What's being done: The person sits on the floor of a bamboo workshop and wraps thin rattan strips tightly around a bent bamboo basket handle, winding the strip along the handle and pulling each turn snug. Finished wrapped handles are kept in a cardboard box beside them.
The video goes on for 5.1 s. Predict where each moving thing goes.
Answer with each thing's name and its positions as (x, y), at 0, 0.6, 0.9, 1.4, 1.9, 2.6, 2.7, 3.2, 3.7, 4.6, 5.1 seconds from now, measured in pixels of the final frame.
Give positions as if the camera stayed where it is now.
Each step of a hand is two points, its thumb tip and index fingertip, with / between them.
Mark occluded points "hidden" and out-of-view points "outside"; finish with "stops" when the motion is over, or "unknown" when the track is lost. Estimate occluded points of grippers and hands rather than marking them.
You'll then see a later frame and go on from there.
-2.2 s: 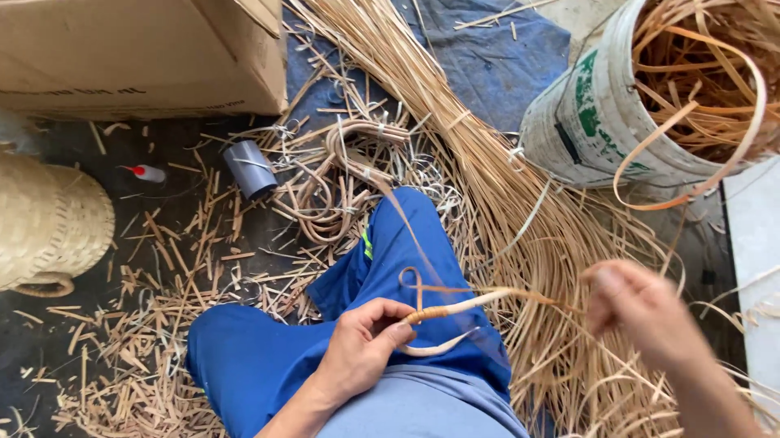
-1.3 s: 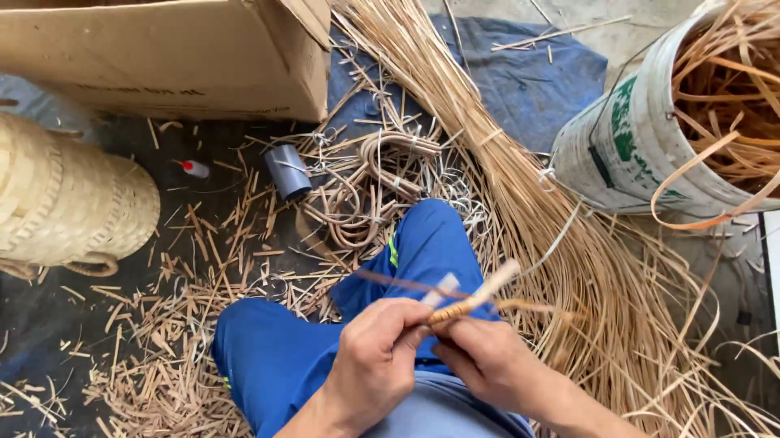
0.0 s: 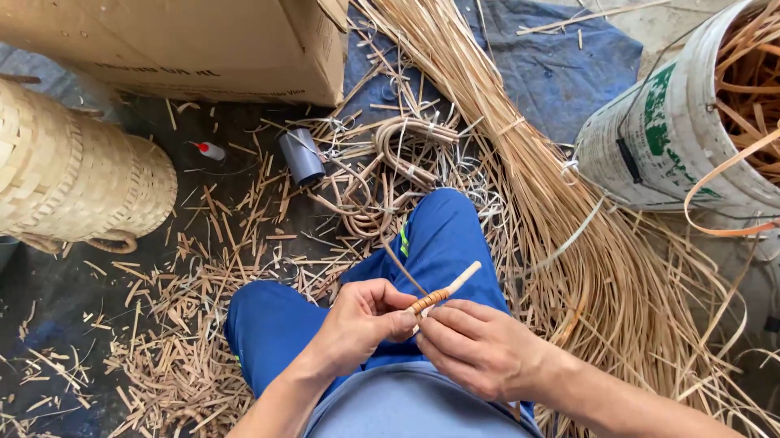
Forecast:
bent bamboo basket handle: (417, 307) (439, 320) (429, 305) (391, 281) (408, 290) (403, 289) (401, 289) (411, 323) (429, 309) (419, 303) (414, 306)
thin rattan wrapping strip: (405, 270) (416, 260) (413, 281) (510, 274) (428, 317) (448, 290) (439, 289) (409, 358) (413, 267) (409, 264) (377, 270)
left hand: (413, 315)/(417, 307) (424, 330)/(420, 320) (414, 312)/(421, 298) (380, 290)/(385, 280) (396, 300)/(398, 290) (395, 300)/(397, 289) (393, 299)/(396, 289) (414, 307)/(419, 301) (417, 319)/(417, 305) (416, 312)/(409, 297) (407, 311)/(408, 309)
right hand: (439, 358)/(419, 334) (416, 289)/(428, 301) (431, 277)/(439, 279) (594, 276)/(576, 264) (445, 328)/(442, 305) (432, 321)/(414, 307) (434, 324)/(409, 304) (427, 336)/(414, 319) (408, 282)/(421, 296) (406, 267)/(417, 289) (437, 310)/(447, 269)

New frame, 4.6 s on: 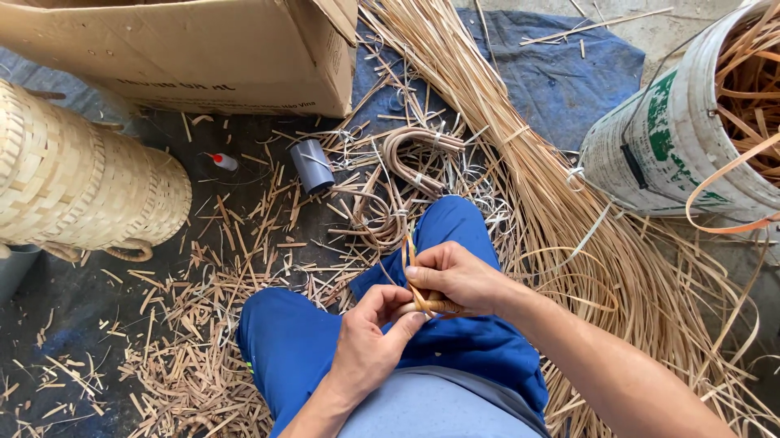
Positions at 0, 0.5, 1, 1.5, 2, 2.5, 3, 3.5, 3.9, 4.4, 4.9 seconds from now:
bent bamboo basket handle: (420, 307) (416, 309) (424, 303) (443, 328) (433, 358) (412, 368) (429, 384) (430, 372) (395, 309) (424, 315) (412, 302)
thin rattan wrapping strip: (409, 268) (379, 274) (384, 264) (425, 262) (447, 257) (380, 296) (455, 265) (457, 257) (442, 300) (473, 262) (462, 266)
left hand: (417, 315)/(410, 301) (408, 314)/(409, 312) (413, 313)/(412, 311) (426, 332)/(420, 330) (408, 368)/(402, 359) (389, 378)/(386, 368) (411, 398)/(405, 388) (412, 381)/(411, 366) (382, 322)/(390, 315) (417, 323)/(409, 315) (408, 311)/(405, 310)
right hand: (407, 271)/(418, 292) (437, 312)/(446, 272) (450, 321)/(459, 294) (477, 259)/(481, 254) (508, 229)/(518, 215) (460, 292)/(449, 240) (426, 369)/(420, 362) (431, 351)/(440, 356) (448, 332)/(428, 317) (438, 322)/(434, 329) (422, 322)/(415, 326)

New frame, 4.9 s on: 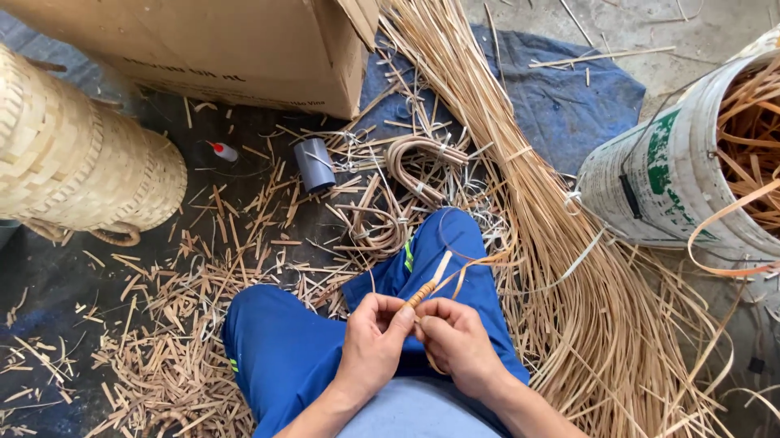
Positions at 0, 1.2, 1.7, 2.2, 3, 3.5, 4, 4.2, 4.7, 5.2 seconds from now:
bent bamboo basket handle: (413, 302) (355, 362) (372, 352) (364, 335) (344, 332) (357, 341) (366, 341) (358, 332) (342, 287) (344, 290)
thin rattan wrapping strip: (466, 270) (428, 289) (418, 287) (409, 278) (362, 351) (386, 347) (354, 325) (366, 348) (366, 315) (365, 313)
left hand: (409, 311)/(405, 310) (367, 388)/(358, 373) (375, 378)/(364, 360) (359, 355)/(362, 336) (305, 332)/(311, 330) (334, 351)/(351, 335) (350, 354)/(361, 338) (345, 345)/(361, 321) (325, 308)/(331, 287) (315, 300)/(321, 285)
right hand: (421, 323)/(413, 326) (382, 395)/(371, 381) (398, 365)/(388, 368) (385, 357)/(380, 353) (396, 344)/(390, 339) (413, 358)/(411, 362) (351, 313)/(347, 303) (383, 389)/(378, 373) (387, 339)/(382, 348) (386, 330)/(373, 329)

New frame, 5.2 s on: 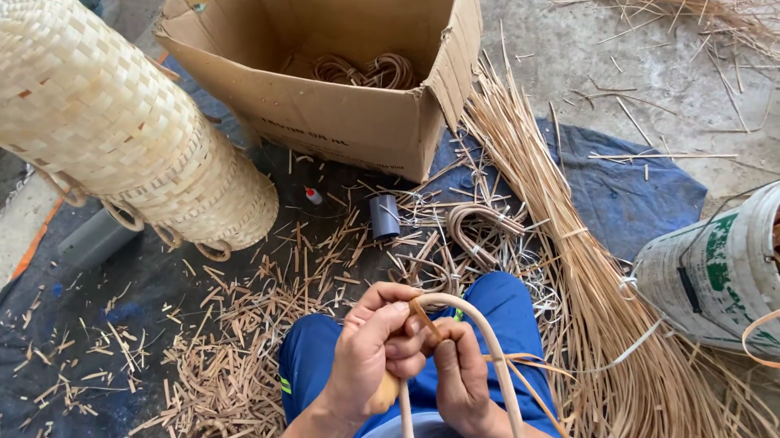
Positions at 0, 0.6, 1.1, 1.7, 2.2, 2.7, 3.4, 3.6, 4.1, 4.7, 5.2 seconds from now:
bent bamboo basket handle: (420, 302) (431, 335) (422, 337) (444, 345) (424, 314) (410, 289) (425, 301) (420, 298) (419, 310) (427, 304) (431, 328)
thin rattan wrapping strip: (431, 326) (435, 307) (497, 316) (440, 323) (438, 340) (416, 318) (434, 325) (431, 334) (431, 321) (431, 334) (435, 306)
left hand: (395, 307)/(403, 295) (412, 339)/(420, 332) (409, 348)/(419, 337) (432, 354)/(439, 341) (416, 322)/(420, 312) (395, 302)/(400, 288) (416, 307)/(419, 295) (410, 304)/(416, 291) (401, 315)/(410, 305) (416, 314)/(419, 294) (420, 328)/(426, 319)
right hand: (445, 347)/(433, 344) (439, 291)/(436, 288) (427, 362)/(432, 372) (442, 315)/(444, 318) (457, 384)/(452, 367) (429, 351)/(413, 346) (450, 355)/(448, 343) (445, 368)/(433, 363) (439, 329)/(432, 328) (448, 395)/(439, 369) (439, 300)/(437, 307)

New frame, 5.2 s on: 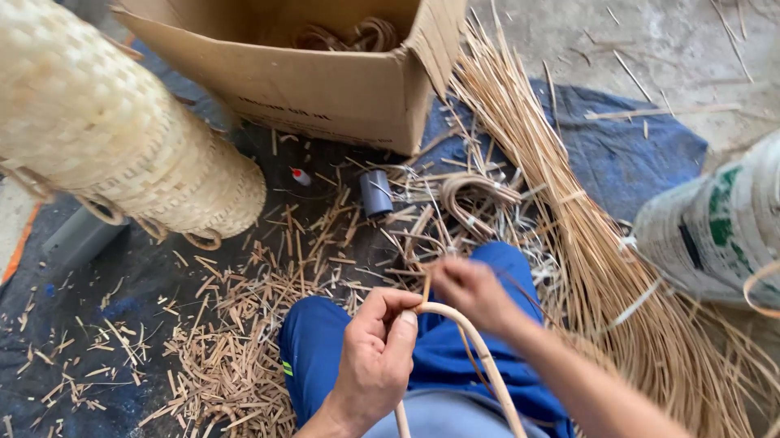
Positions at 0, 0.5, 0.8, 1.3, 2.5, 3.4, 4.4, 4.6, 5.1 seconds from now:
bent bamboo basket handle: (422, 309) (398, 279) (389, 270) (414, 298) (390, 292) (395, 298) (394, 307) stops
thin rattan wrapping strip: (427, 286) (409, 324) (406, 310) (420, 273) (412, 320) (409, 334) (519, 286) (395, 270) (404, 328)
left hand: (410, 310)/(416, 300) (388, 287)/(391, 272) (378, 282)/(380, 267) (402, 301)/(408, 289) (379, 303)/(383, 289) (384, 304)/(391, 298) stops
right hand: (432, 278)/(431, 285) (438, 375)/(429, 359) (429, 343)/(422, 342) (426, 265)/(426, 266) (427, 348)/(414, 347) (428, 369)/(417, 374) (411, 308)/(415, 322) (404, 265)/(404, 268) (408, 340)/(406, 352)

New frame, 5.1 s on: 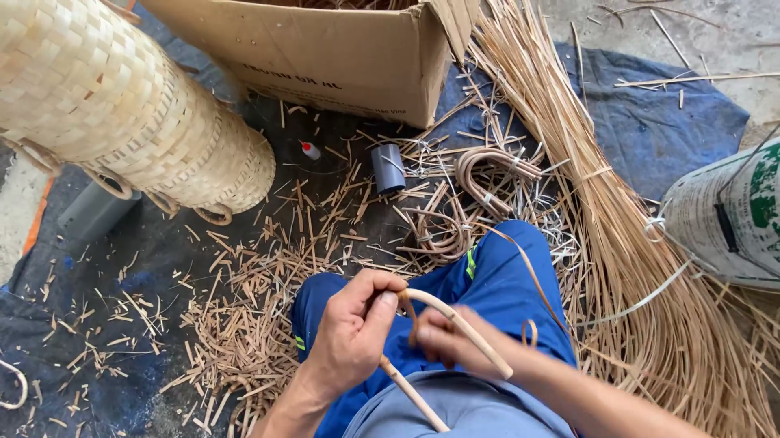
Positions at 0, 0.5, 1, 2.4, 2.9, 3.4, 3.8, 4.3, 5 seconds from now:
bent bamboo basket handle: (407, 294) (399, 286) (388, 301) (269, 220) (412, 292) (429, 316) (422, 285) (417, 281) (428, 302)
thin rattan wrapping strip: (413, 316) (404, 316) (400, 263) (502, 234) (434, 304) (433, 304) (435, 301) (424, 336) (434, 294)
left hand: (390, 293)/(401, 289) (388, 290)/(395, 282) (390, 302)/(388, 298) (268, 230)/(262, 228) (419, 304)/(420, 287) (415, 324)/(419, 309) (418, 293)/(417, 283) (411, 294)/(413, 284) (419, 309)/(424, 303)
right hand: (417, 328)/(415, 340) (422, 369)/(423, 356) (414, 242)/(415, 230) outside (444, 318)/(438, 321) (437, 300)/(438, 302) (468, 339)/(464, 328) (432, 337)/(424, 346) (441, 291)/(438, 295)

